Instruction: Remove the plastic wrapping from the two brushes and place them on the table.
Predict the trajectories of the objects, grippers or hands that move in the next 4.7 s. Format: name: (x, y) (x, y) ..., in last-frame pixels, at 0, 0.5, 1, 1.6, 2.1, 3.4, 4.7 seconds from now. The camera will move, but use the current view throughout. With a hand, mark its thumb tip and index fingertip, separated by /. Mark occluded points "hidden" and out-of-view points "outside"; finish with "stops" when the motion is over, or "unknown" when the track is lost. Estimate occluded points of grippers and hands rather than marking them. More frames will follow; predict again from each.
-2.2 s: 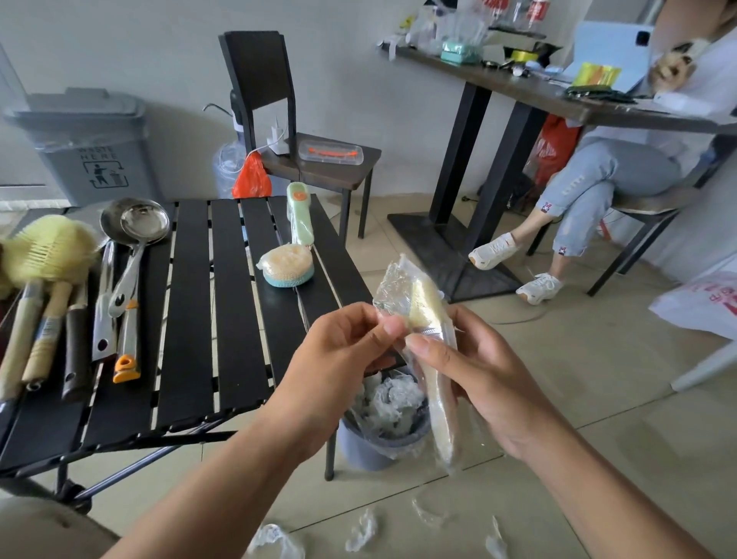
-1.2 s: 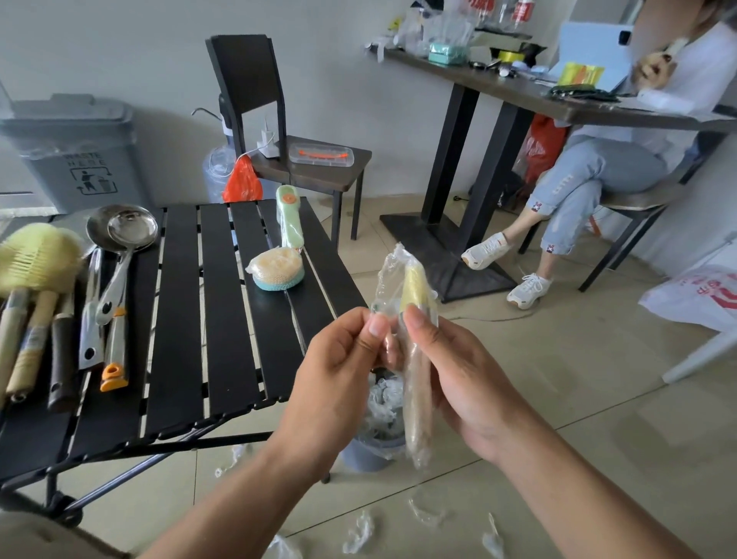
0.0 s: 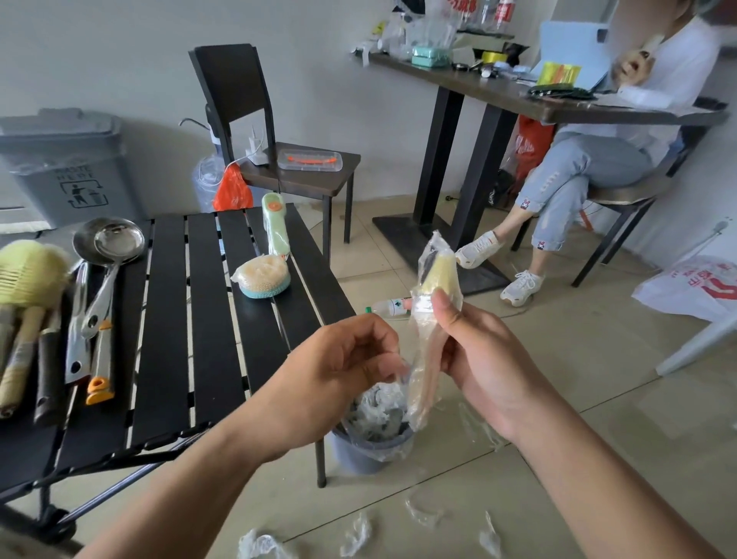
pair of wooden-handled paintbrushes: (433, 334) (457, 351) (439, 327) (429, 333) (433, 329) (410, 360) (428, 347)
clear plastic brush wrapping: (428, 337) (451, 354) (436, 331) (424, 336) (433, 331) (402, 349) (380, 333)
left hand: (395, 354)/(393, 363) (392, 356)/(409, 369) (381, 325)/(397, 331) (379, 324)/(390, 333) (412, 305)/(411, 338) (382, 291)/(398, 307) (325, 268)/(349, 268)
right hand: (434, 290)/(407, 312) (455, 314)/(444, 345) (434, 279)/(424, 308) (421, 286)/(421, 313) (422, 286)/(420, 306) (394, 315)/(375, 289) (397, 321)/(396, 310)

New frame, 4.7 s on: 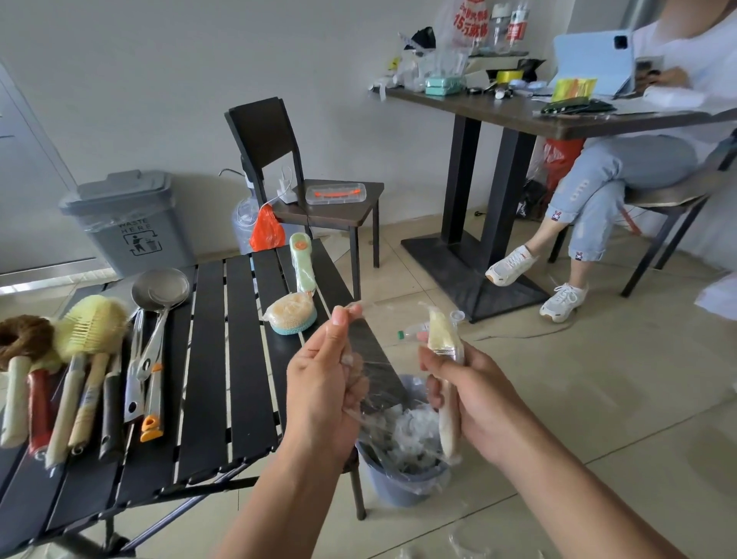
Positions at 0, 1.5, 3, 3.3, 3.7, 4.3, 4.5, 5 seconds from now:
pair of wooden-handled paintbrushes: (447, 380) (485, 370) (457, 379) (421, 388) (437, 390) (437, 394) (424, 400) (437, 408)
clear plastic brush wrapping: (397, 369) (371, 354) (406, 370) (390, 388) (387, 392) (388, 385) (379, 384) (373, 383)
left hand: (340, 311)/(363, 307) (253, 305)/(280, 307) (382, 351)/(387, 365) (385, 325)/(374, 345) (385, 326)/(360, 365) (354, 322)/(366, 354) (345, 321)/(372, 348) (344, 305)/(355, 333)
right hand: (414, 355)/(414, 344) (449, 350)/(455, 350) (447, 326)/(423, 353) (404, 347)/(405, 367) (404, 358)/(407, 356) (406, 368)/(398, 365) (410, 368)/(385, 366) (396, 377)/(409, 368)

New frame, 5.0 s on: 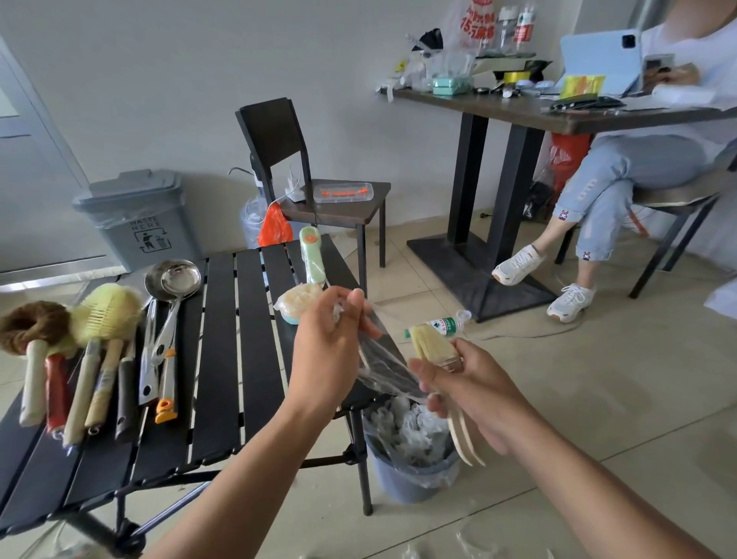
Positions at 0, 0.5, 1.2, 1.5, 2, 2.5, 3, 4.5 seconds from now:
pair of wooden-handled paintbrushes: (449, 392) (442, 392) (465, 382) (473, 372) (491, 366) (443, 393) (478, 361) (350, 335)
clear plastic brush wrapping: (386, 367) (381, 379) (390, 377) (400, 364) (400, 340) (381, 353) hidden hidden
left hand: (358, 288)/(368, 316) (394, 326)/(364, 359) (401, 347)/(378, 376) (395, 353)/(387, 377) (373, 302)/(375, 323) (356, 293)/(396, 320) (430, 324)/(453, 325) (284, 309)/(280, 311)
right hand: (408, 360)/(420, 354) (415, 383)/(399, 373) (412, 371)/(425, 353) (432, 367)/(437, 355) (452, 337)/(463, 340) (391, 378)/(408, 379) (441, 322)/(437, 328) (350, 311)/(336, 318)

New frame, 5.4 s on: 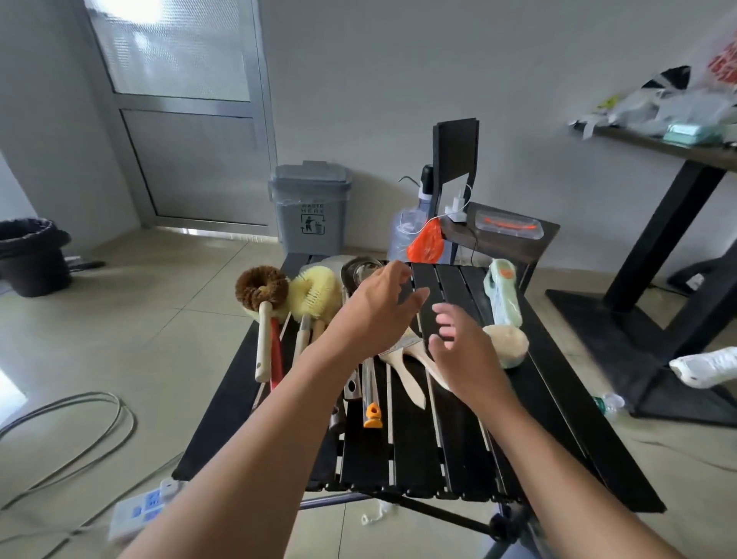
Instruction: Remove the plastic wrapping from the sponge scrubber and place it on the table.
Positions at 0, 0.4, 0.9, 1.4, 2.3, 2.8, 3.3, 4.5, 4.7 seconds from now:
round blue and cream sponge scrubber: (507, 346) (493, 345) (558, 368) outside outside outside outside outside outside
clear plastic sponge wrapping: (507, 343) (522, 352) (545, 364) outside outside outside outside outside outside
left hand: (424, 286)/(409, 273) (448, 291)/(431, 282) (576, 384)/(558, 335) outside (694, 435)/(709, 454) outside/(727, 482) (716, 437)/(679, 440) outside outside
right hand: (435, 336)/(435, 304) (486, 364)/(479, 318) (523, 395)/(533, 339) outside outside outside outside outside outside

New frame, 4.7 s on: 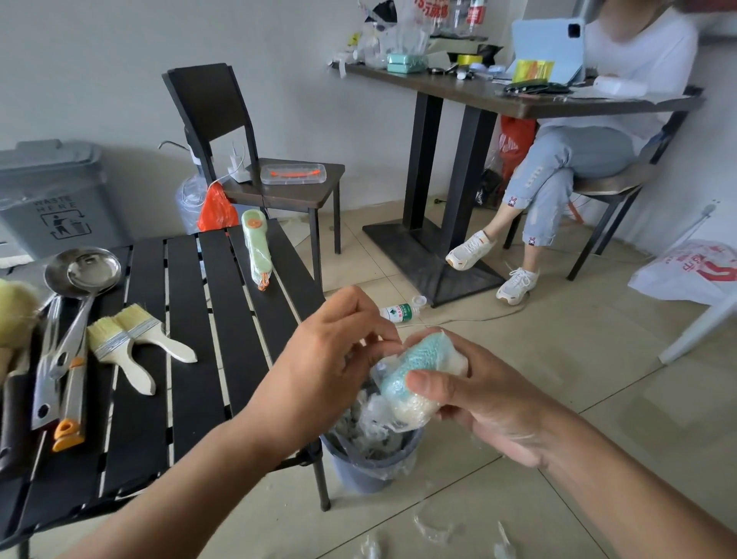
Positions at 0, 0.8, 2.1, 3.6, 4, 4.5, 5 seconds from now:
round blue and cream sponge scrubber: (420, 379) (401, 393) (420, 377) (420, 376) (416, 358) (432, 327) (446, 320)
clear plastic sponge wrapping: (412, 383) (399, 399) (404, 392) (372, 363) (364, 342) (406, 322) (418, 323)
left hand: (394, 343)/(391, 340) (405, 339)/(401, 346) (409, 366)/(406, 337) (321, 310)/(335, 335) (298, 291)/(313, 308) (401, 360)/(384, 371) (399, 334)/(408, 354)
right hand: (406, 384)/(399, 356) (401, 387)/(379, 361) (408, 380)/(383, 347) (422, 405)/(427, 352) (427, 364)/(408, 360) (441, 331)/(421, 331) (465, 310)/(422, 322)

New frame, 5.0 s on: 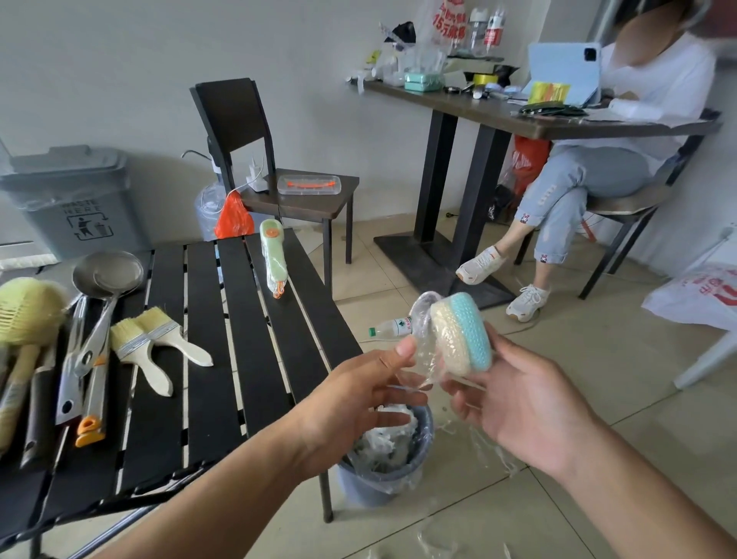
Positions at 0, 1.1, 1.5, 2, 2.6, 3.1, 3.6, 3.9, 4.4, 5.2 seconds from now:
round blue and cream sponge scrubber: (459, 335) (457, 339) (453, 342) (443, 366) (432, 378) (423, 370) (437, 352) (441, 348) (443, 368) (468, 341)
clear plastic sponge wrapping: (431, 337) (395, 335) (397, 344) (434, 388) (405, 380) (376, 364) (417, 355) (422, 350) (383, 388) (432, 352)
left hand: (414, 347)/(420, 367) (358, 319)/(380, 337) (359, 330)/(346, 349) (417, 369)/(393, 362) (377, 324)/(372, 338) (360, 333)/(360, 338) (429, 386)/(400, 363) (406, 385)/(394, 377) (432, 402)/(413, 402) (433, 428)/(419, 406)
right hand: (479, 327)/(435, 336) (456, 339)/(441, 337) (450, 342)/(435, 333) (449, 356)/(413, 355) (438, 376)/(411, 352) (438, 356)/(414, 339) (448, 331)/(415, 334) (451, 336)/(446, 334) (423, 352)/(416, 353) (468, 322)/(456, 321)

